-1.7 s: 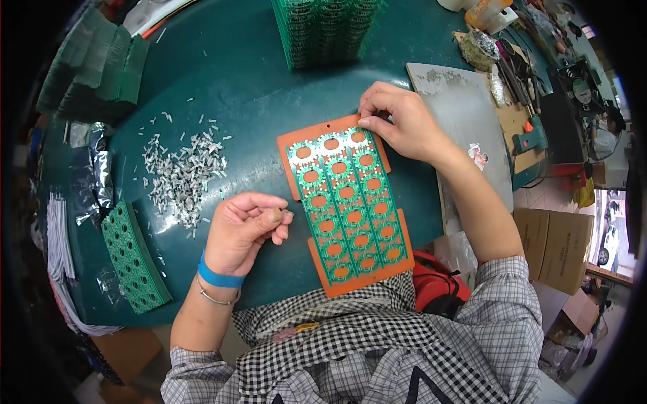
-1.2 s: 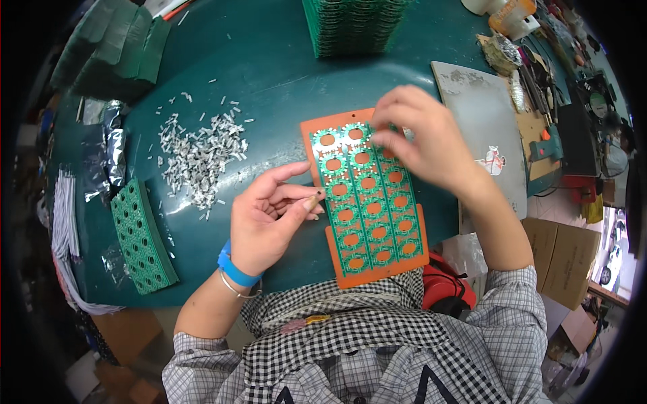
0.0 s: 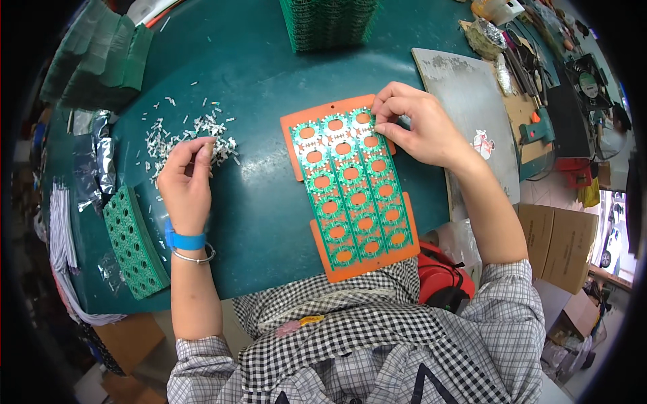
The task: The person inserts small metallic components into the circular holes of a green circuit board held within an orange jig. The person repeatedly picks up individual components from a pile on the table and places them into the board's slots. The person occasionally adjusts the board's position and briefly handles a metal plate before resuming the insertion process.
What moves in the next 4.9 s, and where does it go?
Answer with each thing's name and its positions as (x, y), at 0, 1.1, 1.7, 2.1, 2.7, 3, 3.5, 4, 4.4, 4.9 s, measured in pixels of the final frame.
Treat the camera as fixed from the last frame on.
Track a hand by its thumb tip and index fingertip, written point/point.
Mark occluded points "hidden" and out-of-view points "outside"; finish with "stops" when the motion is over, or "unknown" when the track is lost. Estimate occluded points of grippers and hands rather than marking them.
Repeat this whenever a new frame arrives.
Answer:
handful of small metallic components: (211, 144) (259, 175) (256, 169) (246, 168) (231, 158) (246, 164) (259, 173) (278, 182) (298, 196) (303, 197)
left hand: (206, 146)/(212, 140) (253, 171)/(266, 167) (251, 167)/(265, 152) (243, 162)/(256, 143) (229, 158)/(252, 144) (245, 162)/(259, 143) (252, 172)/(265, 162) (272, 184)/(284, 170) (294, 194)/(297, 159) (300, 198)/(304, 163)
right hand: (380, 125)/(386, 120) (347, 147)/(344, 135) (383, 141)/(389, 138) (386, 148)/(393, 145) (381, 152)/(390, 147) (386, 149)/(394, 146) (380, 150)/(388, 144) (380, 160)/(378, 149) (310, 199)/(313, 190) (322, 187)/(327, 183)

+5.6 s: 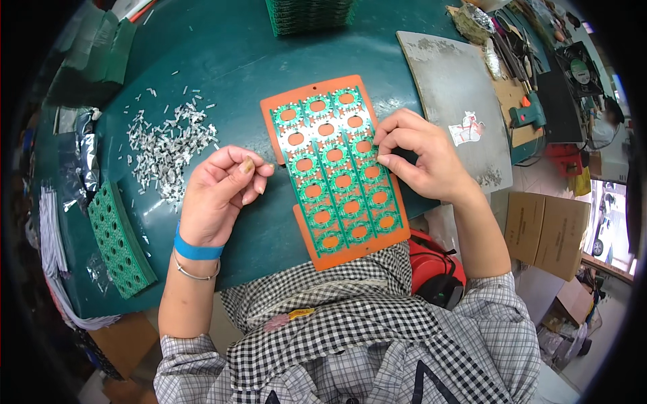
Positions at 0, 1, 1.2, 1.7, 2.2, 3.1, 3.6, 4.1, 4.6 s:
handful of small metallic components: (252, 164) (305, 205) (322, 213) (255, 161) (239, 155) (229, 149) (269, 184) (317, 197) (221, 155)
left hand: (248, 159)/(256, 161) (296, 204)/(300, 195) (311, 220)/(315, 209) (251, 162)/(244, 156) (239, 153)/(235, 158) (222, 150)/(233, 139) (260, 183)/(263, 172) (298, 194)/(305, 172) (211, 160)/(223, 145)
right hand: (384, 158)/(392, 154) (317, 210)/(324, 201) (334, 210)/(339, 204) (396, 180)/(396, 175) (393, 184)/(398, 180) (387, 187)/(394, 183) (389, 190)/(388, 180) (347, 198)/(354, 193) (394, 207)/(401, 204)

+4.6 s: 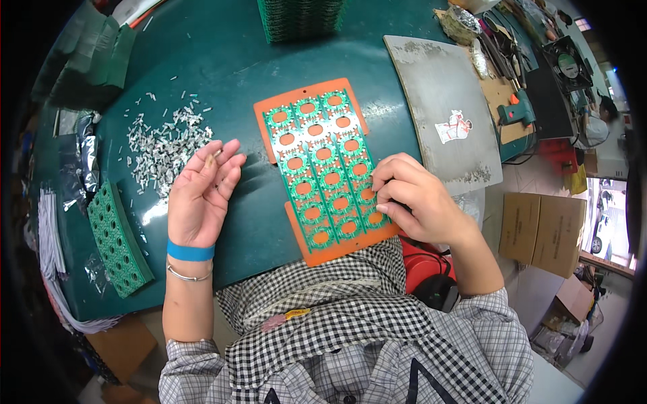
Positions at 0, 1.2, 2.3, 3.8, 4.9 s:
green circuit board in orange jig: (327, 170) (327, 170) (374, 141) (339, 154) (339, 154)
handful of small metallic components: (216, 156) (300, 243) (284, 248) (325, 186) (289, 140)
left hand: (207, 160)/(218, 147) (295, 243)/(312, 233) (284, 248)/(301, 226) (317, 185)/(320, 183) (284, 135)/(293, 141)
right hand: (383, 204)/(390, 200) (378, 211)/(381, 204) (457, 119)/(442, 129) (332, 174)/(332, 178) (310, 95)/(314, 95)

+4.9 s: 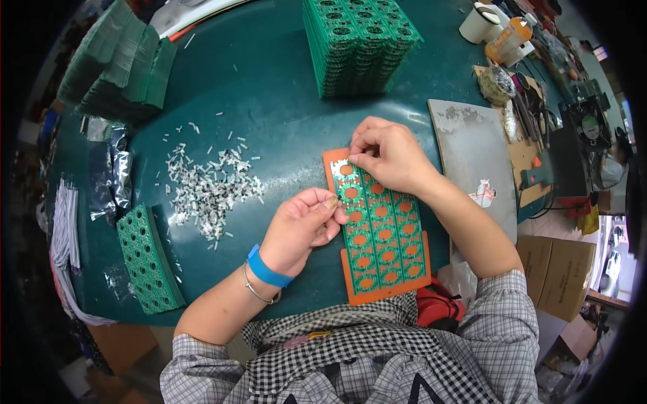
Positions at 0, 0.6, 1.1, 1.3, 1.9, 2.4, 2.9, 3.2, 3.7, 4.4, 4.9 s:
handful of small metallic components: (336, 203) (341, 209) (345, 217) (363, 244) (344, 229) (341, 234) (343, 235) (340, 232) (357, 255) (332, 244) (339, 241)
left hand: (332, 198)/(338, 204) (336, 207)/(344, 208) (341, 216)/(346, 213) (358, 242)/(361, 238) (338, 227)/(342, 222) (335, 233)/(340, 231) (338, 234)/(343, 232) (335, 231)/(342, 229) (352, 253)/(356, 255) (330, 240)/(340, 240) (331, 238)/(337, 234)
right hand: (356, 157)/(360, 157) (349, 155)/(352, 152) (360, 214)/(357, 202) (373, 239)/(374, 232) (383, 154)/(384, 151) (363, 181)/(366, 177) (358, 183)/(357, 175) (359, 212)/(360, 198) (377, 217)/(381, 207) (363, 207)/(363, 199) (350, 247)/(357, 237)

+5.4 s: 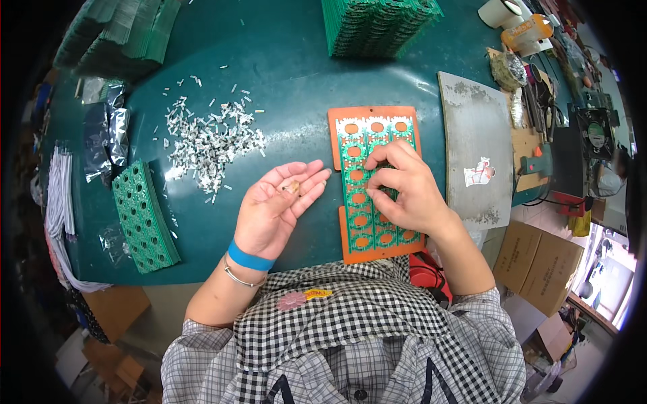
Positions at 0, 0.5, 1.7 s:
handful of small metallic components: (290, 188) (300, 201) (327, 201)
left hand: (297, 184)/(306, 164) (304, 194)/(317, 174) (320, 204)/(329, 188)
right hand: (377, 187)/(382, 187) (371, 190)/(372, 186) (360, 206)/(366, 201)

